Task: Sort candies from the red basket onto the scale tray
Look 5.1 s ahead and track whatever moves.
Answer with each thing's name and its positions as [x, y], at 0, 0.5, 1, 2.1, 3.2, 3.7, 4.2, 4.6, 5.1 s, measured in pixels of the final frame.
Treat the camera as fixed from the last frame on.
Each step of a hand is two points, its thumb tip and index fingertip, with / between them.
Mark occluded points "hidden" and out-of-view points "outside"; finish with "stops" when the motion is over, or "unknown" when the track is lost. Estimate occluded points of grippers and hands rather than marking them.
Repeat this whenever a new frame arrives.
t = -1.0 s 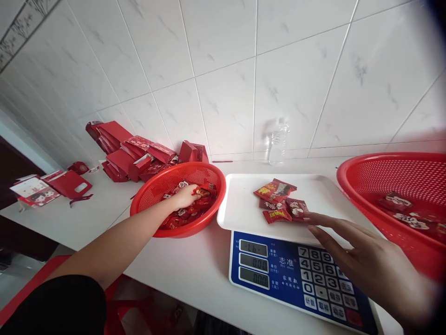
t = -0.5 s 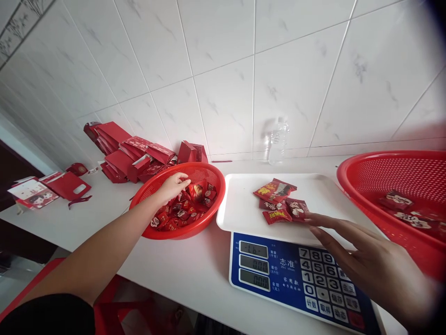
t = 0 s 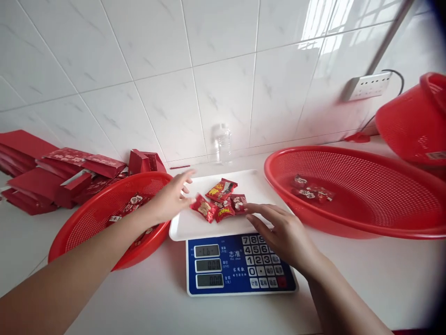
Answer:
small orange-red wrapped candy: hidden hidden hidden [140, 205] hidden [206, 183] [206, 183] [206, 183] [207, 178]
left hand: [195, 194]/[194, 172] [248, 213]/[246, 196] [152, 201]/[151, 196] [135, 202]/[136, 190] [243, 206]/[240, 184] [184, 226]/[191, 220] [174, 229]/[181, 221] [171, 225]/[178, 215] [175, 224]/[181, 217]
right hand: [250, 214]/[241, 209] [253, 211]/[244, 206] [252, 217]/[247, 209] [249, 218]/[244, 211] [257, 207]/[248, 205] [255, 265]/[248, 234] [220, 218]/[218, 209] [203, 190]/[207, 185] [209, 177]/[207, 179]

